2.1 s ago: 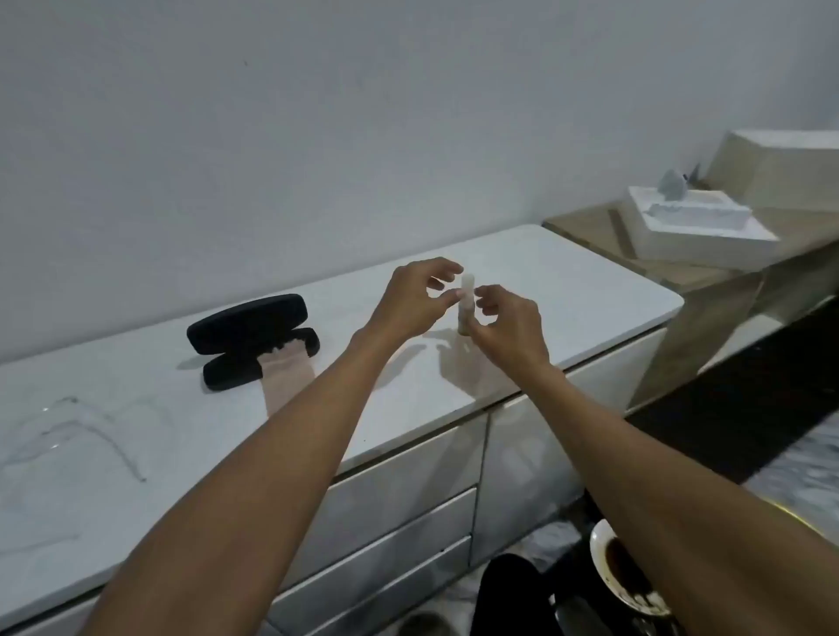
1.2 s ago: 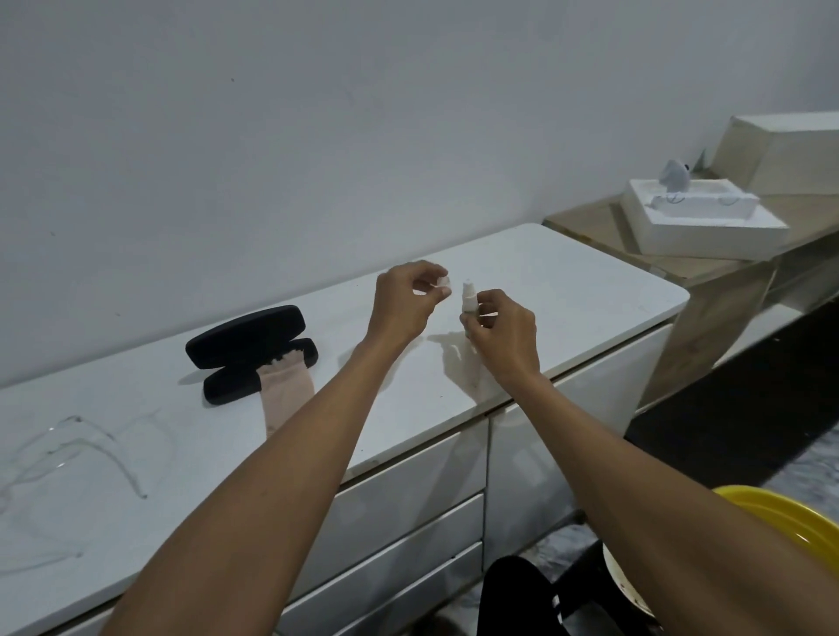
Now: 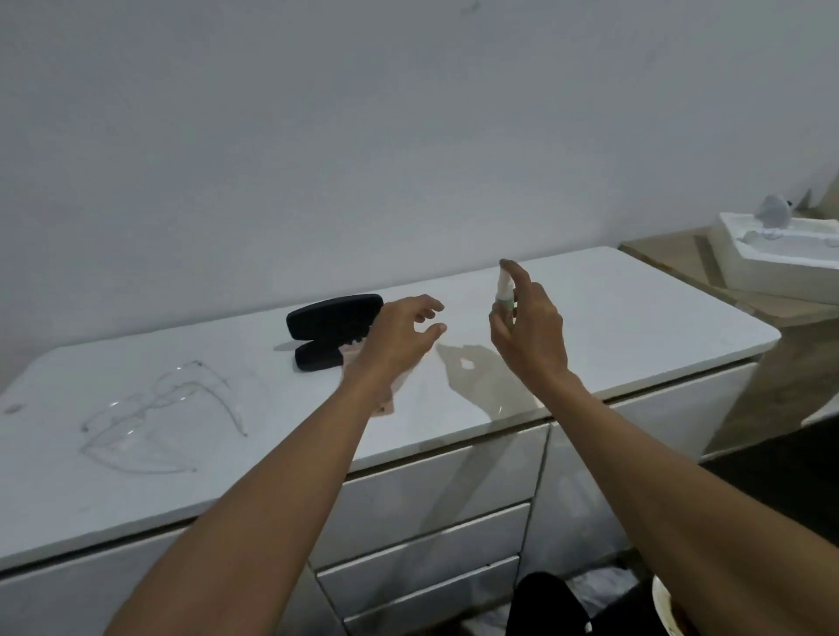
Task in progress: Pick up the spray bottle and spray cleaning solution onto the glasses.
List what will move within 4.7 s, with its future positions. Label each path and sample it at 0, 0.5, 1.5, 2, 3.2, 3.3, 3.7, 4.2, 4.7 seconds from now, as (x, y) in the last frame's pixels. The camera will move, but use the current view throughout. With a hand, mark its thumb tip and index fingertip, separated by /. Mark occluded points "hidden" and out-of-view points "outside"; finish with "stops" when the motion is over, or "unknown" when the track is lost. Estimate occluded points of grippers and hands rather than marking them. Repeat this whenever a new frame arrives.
small spray bottle with green label: (505, 296) (330, 314) (289, 334) (293, 333) (251, 295) (251, 292) (253, 290) (250, 285) (195, 314)
clear-framed glasses: (151, 400) (151, 400) (148, 398) (155, 390) (200, 284) (199, 283) (196, 287) (201, 281) (205, 279)
left hand: (442, 327)/(441, 312) (163, 374)/(182, 356) (83, 433)/(86, 416) (96, 406)/(95, 396) (116, 307)/(116, 291) (118, 306)/(116, 291) (118, 309)/(120, 301) (128, 308)/(125, 298) (130, 304)/(126, 291)
right hand: (500, 307)/(507, 262) (327, 328)/(321, 276) (289, 346)/(283, 296) (294, 350)/(283, 302) (243, 295)/(239, 256) (243, 294)/(238, 252) (248, 291)/(242, 256) (247, 291)/(240, 251) (185, 314)/(170, 266)

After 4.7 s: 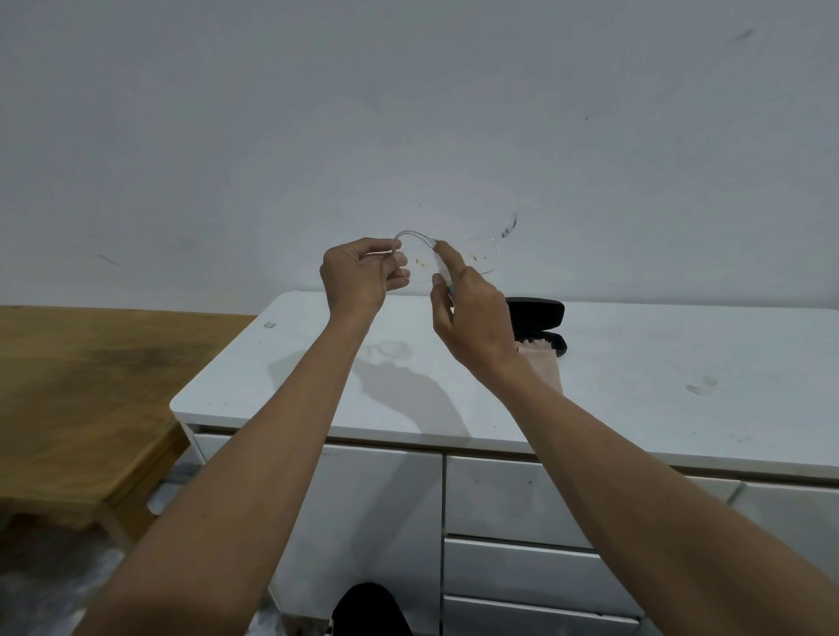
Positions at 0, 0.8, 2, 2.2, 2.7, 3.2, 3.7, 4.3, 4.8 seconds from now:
small spray bottle with green label: (446, 278) (459, 263) (489, 285) (491, 282) (495, 281) (440, 284) (434, 283) (503, 296) (727, 331)
clear-framed glasses: (447, 254) (432, 250) (441, 250) (442, 251) (446, 251) (447, 243) (441, 243) (452, 250) (491, 274)
left hand: (398, 262)/(398, 251) (386, 259)/(384, 248) (391, 258)/(391, 247) (391, 257)/(391, 247) (394, 258)/(395, 246) (393, 253)/(395, 240) (387, 252)/(388, 240) (397, 264)/(399, 251) (441, 283)/(444, 271)
right hand: (439, 277)/(439, 237) (458, 262)/(459, 229) (488, 265)/(483, 259) (494, 262)/(489, 258) (495, 261)/(489, 261) (441, 265)/(432, 256) (434, 261)/(426, 275) (502, 282)/(511, 264) (708, 333)/(732, 319)

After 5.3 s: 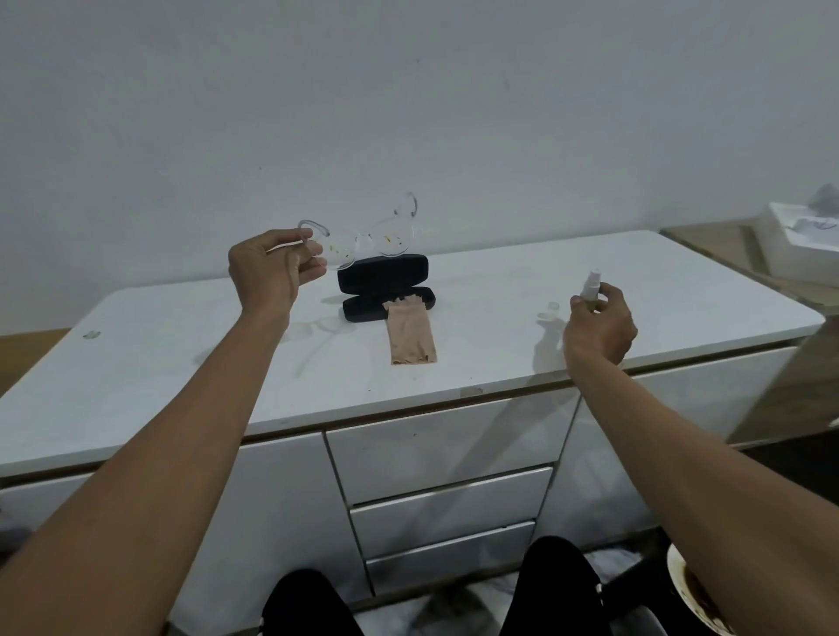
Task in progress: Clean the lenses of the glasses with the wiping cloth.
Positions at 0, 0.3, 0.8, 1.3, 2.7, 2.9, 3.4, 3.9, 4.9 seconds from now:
clear-framed glasses: (362, 240) (363, 238) (352, 246) (351, 255) (338, 230) (335, 223) (331, 212) (333, 230) (326, 215)
peach wiping cloth: (410, 330) (410, 330) (410, 330) (396, 323) (349, 237) (344, 221) (330, 216) (340, 243) (325, 216)
left hand: (310, 257)/(310, 242) (310, 255)/(312, 240) (297, 261)/(299, 249) (301, 269)/(299, 257) (274, 244)/(277, 233) (273, 240)/(278, 228) (271, 236)/(273, 225) (263, 244)/(270, 234) (259, 235)/(266, 224)
right hand: (579, 300)/(594, 287) (566, 287)/(611, 258) (404, 344)/(402, 332) (401, 338)/(399, 342) (379, 217)/(373, 203) (374, 218)/(370, 200) (357, 215)/(356, 193) (374, 227)/(370, 212) (367, 218)/(359, 193)

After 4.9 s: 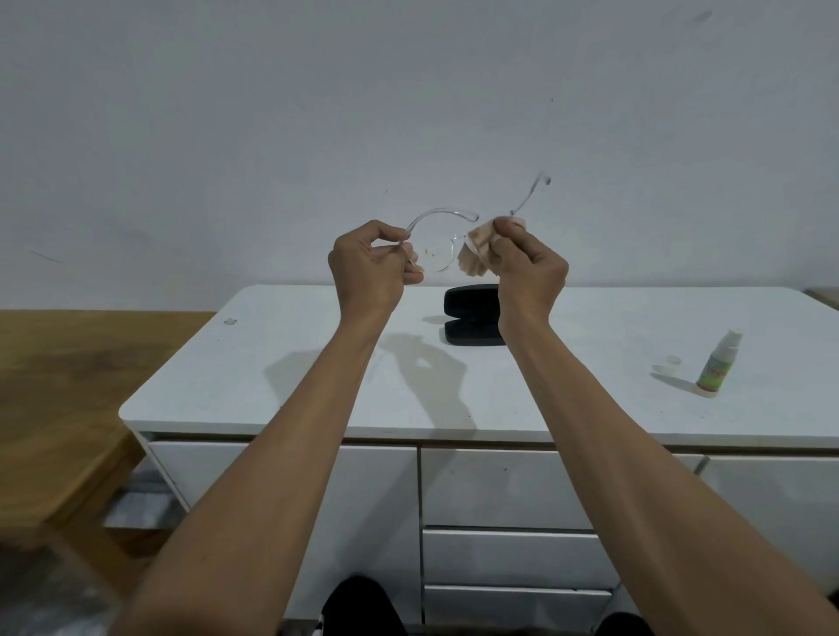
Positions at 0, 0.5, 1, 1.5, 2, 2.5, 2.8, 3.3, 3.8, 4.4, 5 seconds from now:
clear-framed glasses: (460, 244) (459, 245) (468, 247) (440, 220) (443, 204) (465, 195) (459, 203) (451, 222) (457, 197) (447, 226) (450, 215)
peach wiping cloth: (478, 249) (470, 271) (489, 258) (487, 240) (430, 241) (429, 236) (421, 242) (416, 273) (419, 245) (417, 273) (410, 260)
left hand: (396, 256)/(406, 247) (398, 252)/(405, 243) (403, 258)/(411, 252) (376, 256)/(385, 240) (378, 235)/(384, 224) (401, 227)/(404, 221) (399, 233)/(402, 230) (396, 252)/(393, 250) (409, 234)/(404, 233) (387, 258)/(387, 253) (399, 250)/(394, 249)
right hand: (496, 250)/(493, 226) (479, 259)/(466, 250) (506, 247)/(503, 232) (493, 241)/(482, 230) (446, 246)/(439, 225) (442, 228)/(441, 205) (419, 236)/(422, 217) (428, 251)/(429, 238) (424, 230)/(427, 210) (423, 253)/(422, 241) (412, 250)/(407, 233)

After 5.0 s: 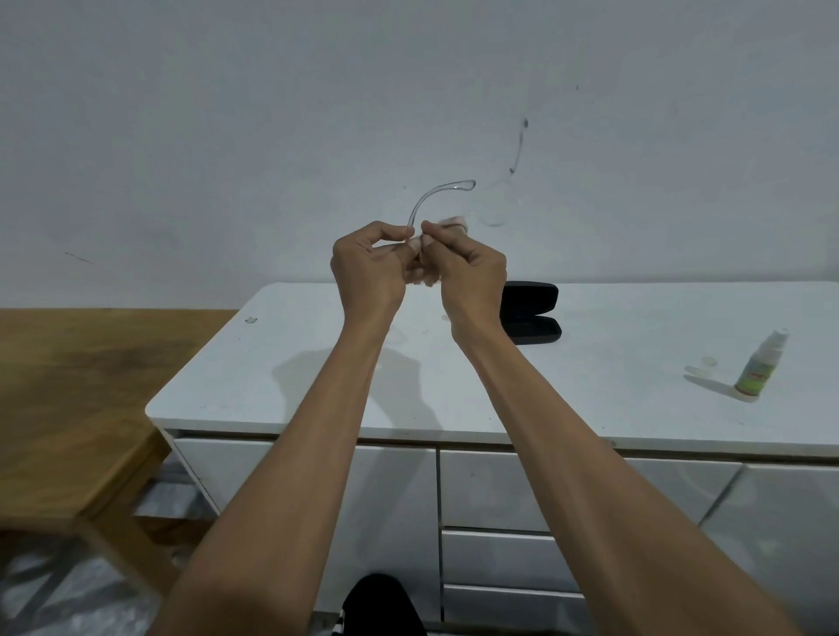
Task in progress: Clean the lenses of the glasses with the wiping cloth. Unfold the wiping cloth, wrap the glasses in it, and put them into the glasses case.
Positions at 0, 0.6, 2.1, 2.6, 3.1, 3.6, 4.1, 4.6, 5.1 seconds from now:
clear-framed glasses: (469, 211) (455, 229) (369, 330) (383, 331) stops
peach wiping cloth: (427, 258) (434, 279) (464, 317) (499, 286) (571, 274) (612, 294) (560, 293) (573, 286) (540, 279)
left hand: (417, 248)/(411, 247) (389, 256)/(395, 251) (318, 349)/(329, 335) (494, 291)/(490, 291) (546, 275)/(543, 278) (528, 243)/(524, 243) (533, 228)/(533, 226) (505, 253)/(504, 246) (470, 253)/(480, 248)
right hand: (430, 248)/(425, 231) (439, 265)/(438, 256) (479, 311)/(472, 308) (505, 267)/(498, 266) (557, 256)/(552, 254) (557, 247)/(568, 254) (538, 236)/(553, 233) (574, 235)/(574, 237) (578, 235)/(569, 238)

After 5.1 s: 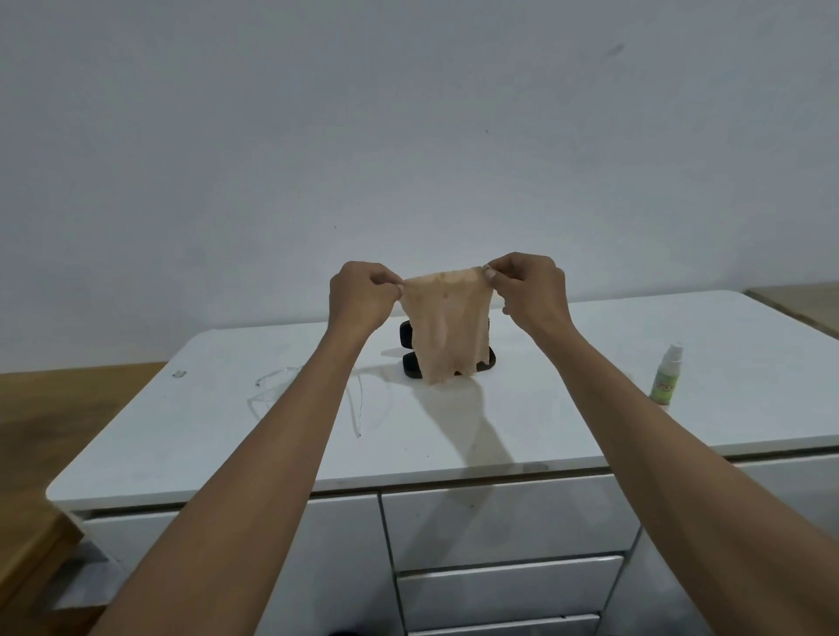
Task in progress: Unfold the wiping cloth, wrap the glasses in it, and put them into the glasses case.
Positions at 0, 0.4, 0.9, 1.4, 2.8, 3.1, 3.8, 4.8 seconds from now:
clear-framed glasses: (286, 383) (286, 383) (286, 383) (286, 383) (286, 383) (286, 383) (318, 354) (458, 424)
peach wiping cloth: (447, 323) (452, 359) (461, 427) (465, 434) (458, 421) stops
left hand: (395, 293)/(404, 288) (404, 345)/(409, 342) (426, 456)/(433, 451) (448, 404)/(434, 383) (323, 381)/(340, 371) (232, 426)/(268, 404) (296, 344)/(296, 334) (409, 379)/(408, 371)
right hand: (494, 270)/(486, 273) (497, 325)/(492, 330) (516, 435)/(506, 437) (494, 389)/(486, 380) (388, 388)/(369, 370) (361, 390)/(339, 376) (398, 331)/(389, 328) (505, 365)/(499, 361)

